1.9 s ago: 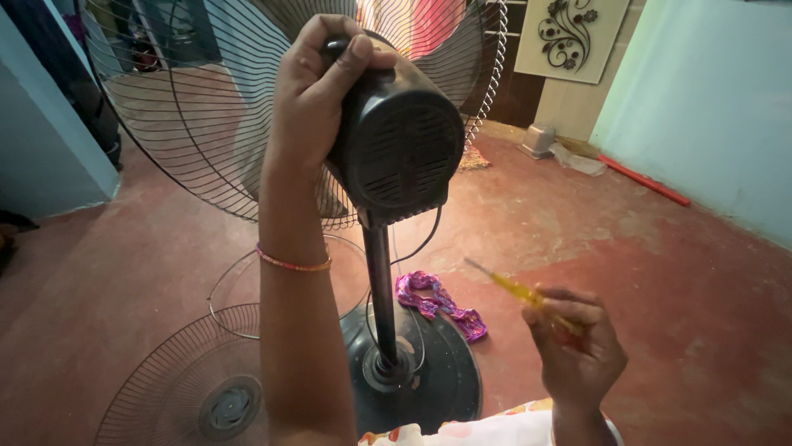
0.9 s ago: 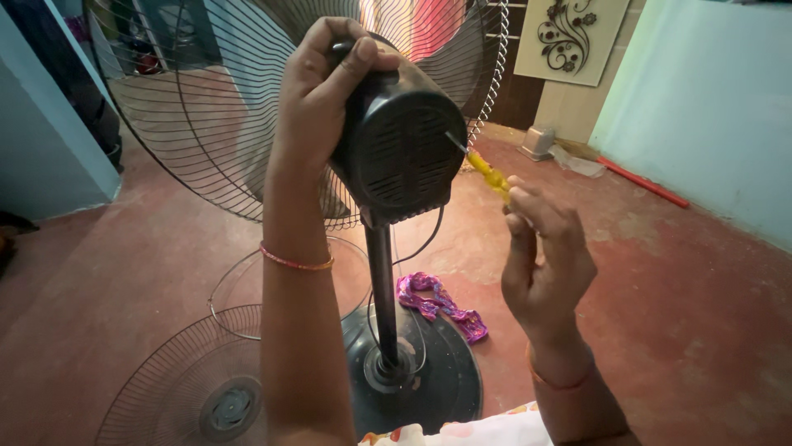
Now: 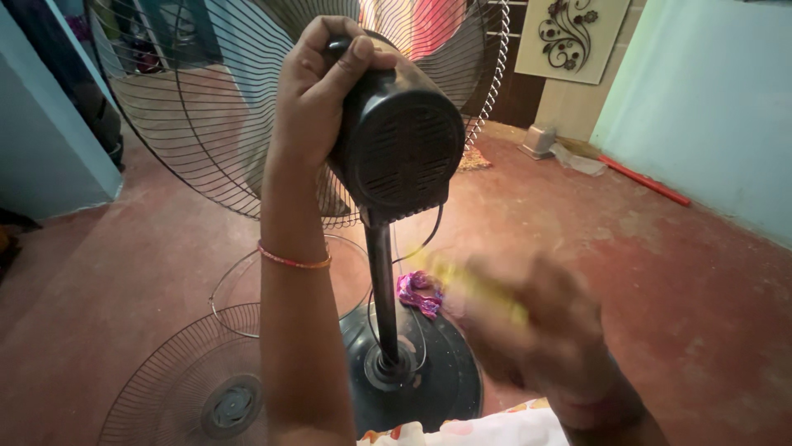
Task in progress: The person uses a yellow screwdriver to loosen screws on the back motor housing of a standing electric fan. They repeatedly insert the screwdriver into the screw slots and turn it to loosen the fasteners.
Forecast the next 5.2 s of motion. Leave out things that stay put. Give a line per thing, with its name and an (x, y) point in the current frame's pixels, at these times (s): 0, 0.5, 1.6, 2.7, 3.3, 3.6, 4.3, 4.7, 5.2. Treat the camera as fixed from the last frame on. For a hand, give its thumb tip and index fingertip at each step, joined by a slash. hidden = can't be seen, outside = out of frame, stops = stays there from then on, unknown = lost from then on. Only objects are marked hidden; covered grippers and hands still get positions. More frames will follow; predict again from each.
yellow screwdriver: (468, 284) (434, 438) (492, 190) (497, 154) (517, 200) (516, 188) (487, 180) (555, 167) (508, 187)
right hand: (446, 306)/(452, 296) outside/(469, 423) (492, 204)/(528, 194) (496, 150)/(533, 148) (514, 206)/(564, 201) (510, 190)/(558, 187) (483, 179)/(524, 171) (557, 162)/(599, 162) (496, 182)/(544, 183)

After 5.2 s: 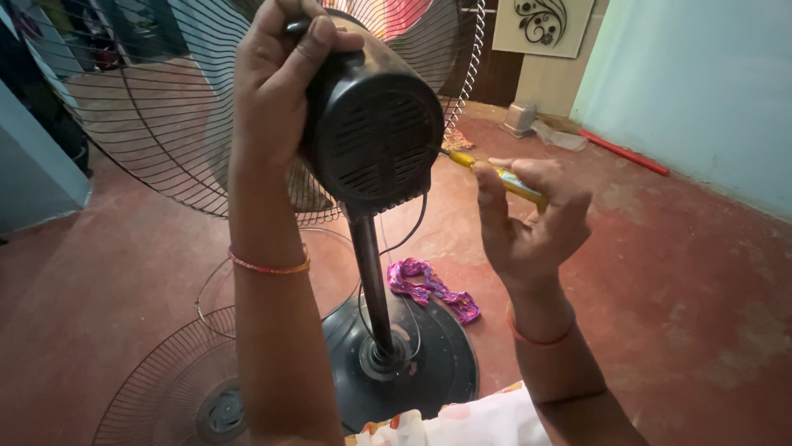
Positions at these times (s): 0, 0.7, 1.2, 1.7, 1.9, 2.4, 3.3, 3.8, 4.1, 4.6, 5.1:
yellow screwdriver: (491, 173) (509, 178) (487, 175) (458, 204) (455, 197) (443, 185) (435, 233) (426, 235) (419, 240) (421, 243) (499, 229)
left hand: (323, 21)/(324, 23) (328, 20)/(332, 22) (325, 23)/(326, 22) (326, 23)/(329, 22) (326, 22)/(330, 27) (329, 26)/(336, 28) (327, 25)/(336, 23) (327, 25)/(332, 23) (327, 26)/(333, 24) (325, 27)/(336, 44) (325, 37)/(346, 49)
right hand: (479, 169)/(528, 167) (510, 184)/(563, 181) (476, 175)/(525, 173) (449, 215)/(480, 215) (451, 207)/(502, 206) (433, 198)/(481, 198) (436, 247)/(465, 244) (424, 252)/(441, 247) (419, 261)/(433, 258) (422, 266)/(440, 259) (507, 253)/(535, 247)

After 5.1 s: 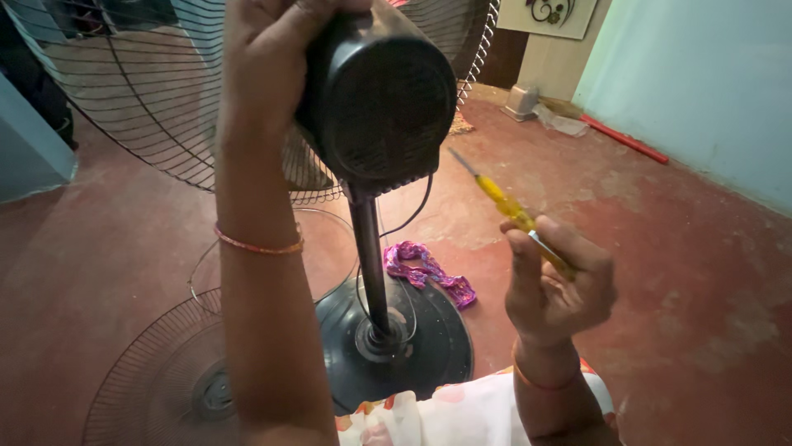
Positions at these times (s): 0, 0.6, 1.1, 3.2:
yellow screwdriver: (514, 212) (488, 261) (494, 277) hidden
left hand: outside/(352, 3) outside/(328, 13) outside (353, 96)/(250, 11)
right hand: (521, 237)/(552, 232) (493, 276)/(516, 271) (496, 287)/(512, 281) outside

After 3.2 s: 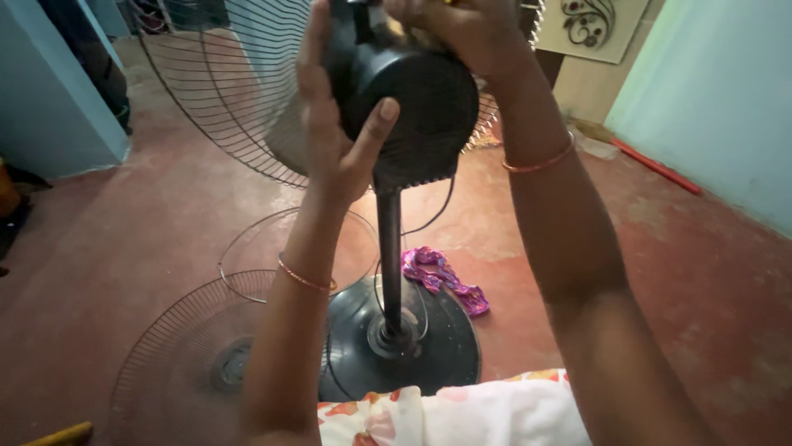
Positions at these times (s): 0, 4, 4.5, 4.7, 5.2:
yellow screwdriver: hidden (491, 92) (546, 211) (569, 202) (558, 153)
right hand: (406, 9)/(407, 12) (450, 76)/(459, 78) (592, 186)/(543, 163) (624, 212)/(583, 177) (588, 175)/(561, 132)

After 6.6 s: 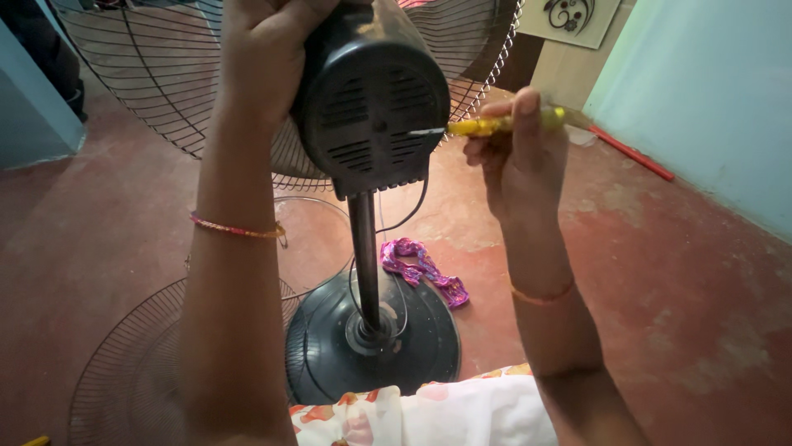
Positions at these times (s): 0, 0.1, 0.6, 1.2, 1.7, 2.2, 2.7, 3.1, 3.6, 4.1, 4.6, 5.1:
yellow screwdriver: (494, 125) (515, 130) (521, 154) (453, 178) (538, 99) (523, 121) (496, 157) (466, 204) (444, 223) (473, 182) (488, 171) (488, 180)
left hand: outside/(337, 11) outside/(338, 13) outside/(333, 14) outside/(342, 10) (323, 2)/(328, 22) outside outside outside outside outside outside outside/(351, 1)
right hand: (534, 100)/(497, 114) (554, 119)/(534, 118) (530, 163)/(537, 138) (416, 193)/(437, 180) (554, 62)/(541, 93) (563, 104)/(538, 105) (491, 153)/(508, 137) (456, 200)/(471, 187) (425, 229)/(444, 211) (459, 176)/(473, 165) (471, 158)/(491, 161) (470, 167)/(490, 170)

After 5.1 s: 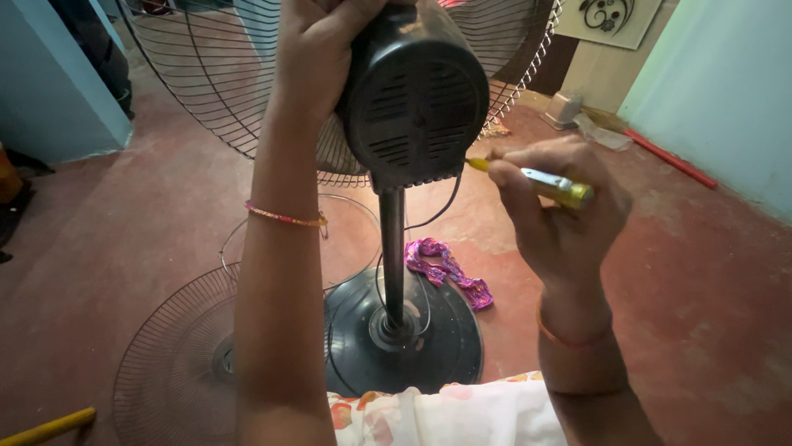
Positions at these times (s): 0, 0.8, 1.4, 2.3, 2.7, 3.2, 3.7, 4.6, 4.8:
yellow screwdriver: (517, 176) (509, 153) (455, 180) (466, 158) (469, 156) (494, 198) (457, 162) (426, 240) (426, 239)
left hand: outside/(388, 4) outside outside outside outside outside outside outside outside
right hand: (500, 163)/(520, 166) (507, 138)/(512, 136) (438, 185)/(458, 167) (493, 142)/(478, 141) (503, 140)/(482, 140) (510, 168)/(507, 165) (465, 155)/(475, 147) (415, 250)/(434, 237) (416, 255)/(430, 249)

